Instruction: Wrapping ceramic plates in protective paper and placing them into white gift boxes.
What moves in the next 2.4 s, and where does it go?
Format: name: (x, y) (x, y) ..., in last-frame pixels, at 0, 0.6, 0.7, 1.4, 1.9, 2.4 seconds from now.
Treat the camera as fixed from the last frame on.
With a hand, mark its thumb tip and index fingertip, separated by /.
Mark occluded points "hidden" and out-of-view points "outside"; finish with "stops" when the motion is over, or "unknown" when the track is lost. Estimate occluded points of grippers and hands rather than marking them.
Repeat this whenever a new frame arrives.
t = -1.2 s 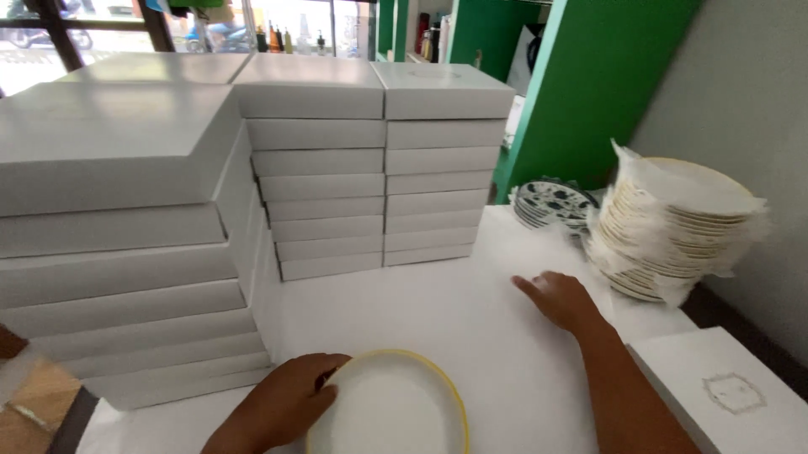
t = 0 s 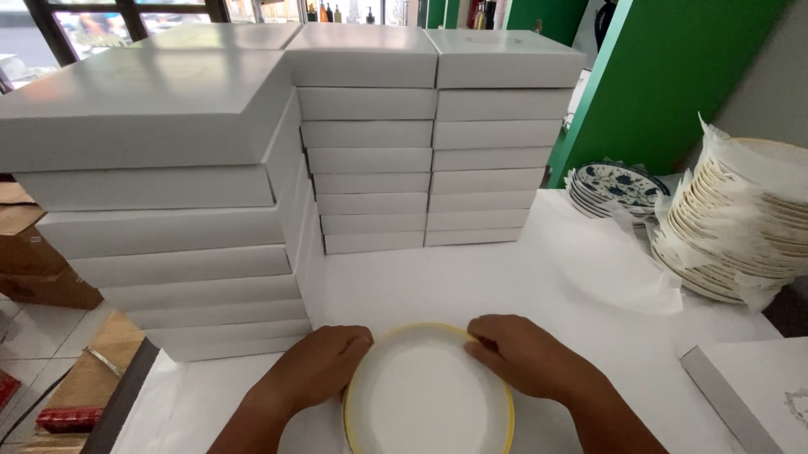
white plate with yellow rim: (428, 404) (444, 373) (458, 357) (544, 327) (549, 332) (549, 332)
translucent white protective paper sheet: hidden hidden (395, 437) (424, 408) (426, 407) (421, 373)
left hand: (360, 338)/(345, 364) (375, 329)/(400, 335) (388, 351)/(392, 336) (402, 420)/(391, 395) (394, 341)/(399, 360) (377, 323)/(380, 324)
right hand: (469, 342)/(498, 356) (489, 307)/(465, 307) (502, 299)/(482, 294) (588, 300)/(568, 299) (577, 293)/(600, 301) (462, 313)/(462, 321)

